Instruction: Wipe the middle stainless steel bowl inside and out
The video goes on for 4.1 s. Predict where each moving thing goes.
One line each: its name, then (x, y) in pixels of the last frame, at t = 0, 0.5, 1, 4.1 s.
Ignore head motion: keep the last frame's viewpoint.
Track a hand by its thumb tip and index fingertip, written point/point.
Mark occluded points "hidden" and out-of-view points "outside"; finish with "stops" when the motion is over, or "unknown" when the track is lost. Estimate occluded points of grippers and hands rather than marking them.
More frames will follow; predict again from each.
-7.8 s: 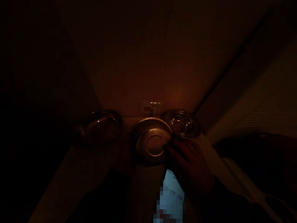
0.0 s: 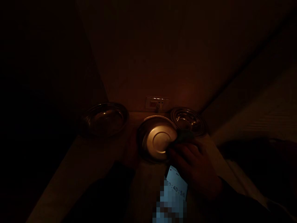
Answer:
dark green cloth: (179, 140) (178, 136) (175, 134) (156, 139)
right hand: (176, 153)/(169, 146) (172, 147)/(166, 141) (169, 148)/(164, 141) (145, 168)/(139, 163)

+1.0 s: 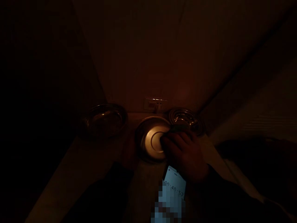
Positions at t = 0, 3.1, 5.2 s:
dark green cloth: (174, 134) (155, 139) (150, 137)
right hand: (168, 148)/(163, 142) (144, 169)/(138, 163) (139, 168)/(132, 154)

